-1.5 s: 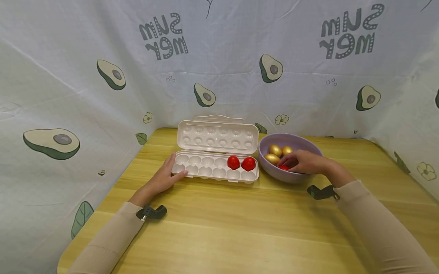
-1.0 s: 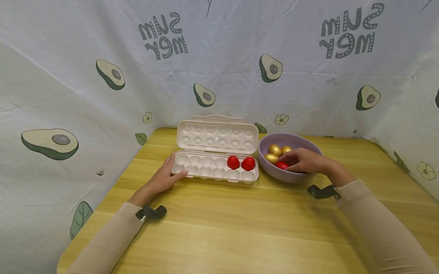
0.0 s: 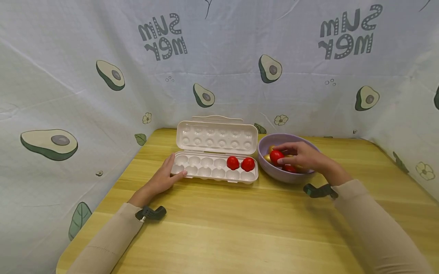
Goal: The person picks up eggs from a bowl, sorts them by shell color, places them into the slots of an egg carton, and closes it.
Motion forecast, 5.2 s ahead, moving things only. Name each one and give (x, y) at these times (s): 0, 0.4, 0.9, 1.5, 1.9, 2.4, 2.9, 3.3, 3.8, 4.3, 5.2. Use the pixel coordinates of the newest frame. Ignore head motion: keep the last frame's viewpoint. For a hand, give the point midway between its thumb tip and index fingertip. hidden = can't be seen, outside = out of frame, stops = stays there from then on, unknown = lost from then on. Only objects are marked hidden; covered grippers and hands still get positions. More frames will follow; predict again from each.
red egg: (276, 158) (274, 151) (269, 148) (256, 146) (247, 146) (237, 146) (229, 148) (224, 152) (221, 156) (221, 158) (220, 161)
right hand: (285, 157) (284, 151) (278, 147) (265, 145) (255, 145) (246, 145) (237, 147) (232, 151) (229, 155) (228, 158) (227, 161)

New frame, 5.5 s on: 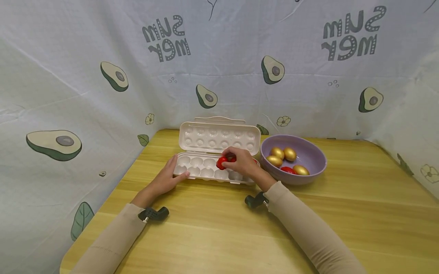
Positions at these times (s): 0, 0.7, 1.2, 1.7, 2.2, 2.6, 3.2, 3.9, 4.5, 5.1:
right hand: (230, 161) (239, 154) (261, 152) (281, 154) (294, 159) (293, 163) (292, 168) (294, 169) stops

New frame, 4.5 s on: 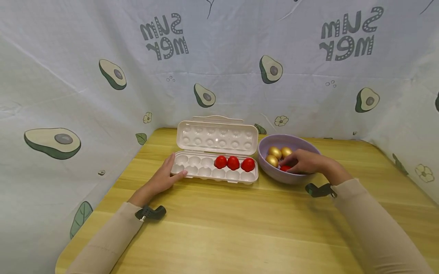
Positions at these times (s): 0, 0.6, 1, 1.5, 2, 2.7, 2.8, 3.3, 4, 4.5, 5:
red egg: (286, 168) (285, 168) (284, 167) (282, 165) (280, 162) (273, 153) (272, 153) (261, 148) (242, 145) (228, 145) (217, 148)
right hand: (289, 171) (290, 171) (290, 169) (290, 167) (288, 164) (280, 154) (279, 152) (268, 147) (249, 144) (235, 144) (224, 145)

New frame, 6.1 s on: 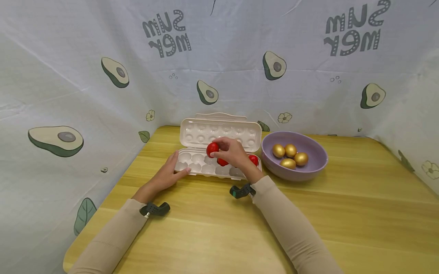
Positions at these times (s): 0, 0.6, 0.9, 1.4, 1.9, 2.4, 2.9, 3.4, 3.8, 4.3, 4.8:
right hand: (219, 148) (218, 154) (219, 156) (219, 157) (221, 154) (228, 147) (243, 142) (268, 142) (283, 148) (295, 153) (294, 158)

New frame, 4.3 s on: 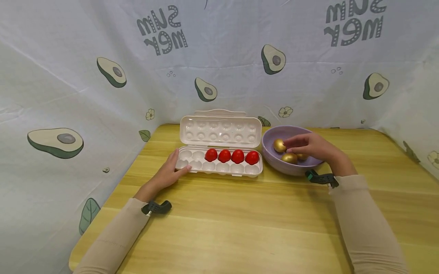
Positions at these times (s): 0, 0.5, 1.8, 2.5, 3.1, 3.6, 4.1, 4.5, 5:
gold egg: (289, 158) (289, 158) (285, 157) (285, 152) (287, 145) (285, 142) (281, 140) (275, 141) (266, 144)
right hand: (295, 148) (295, 153) (294, 157) (295, 151) (296, 144) (295, 140) (290, 139) (284, 140) (276, 144)

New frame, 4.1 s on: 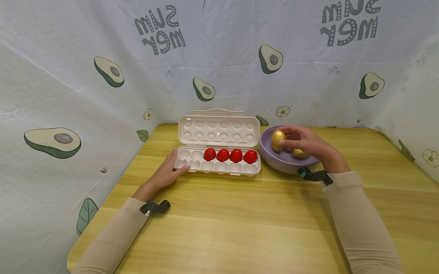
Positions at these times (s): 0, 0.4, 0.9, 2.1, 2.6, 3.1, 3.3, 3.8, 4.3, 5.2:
gold egg: (279, 139) (273, 140) (264, 143) (254, 156) (254, 161) (250, 167) stops
right hand: (288, 137) (282, 139) (274, 143) (264, 157) (263, 163) (263, 165) (263, 165) (263, 163) (270, 147) (285, 133)

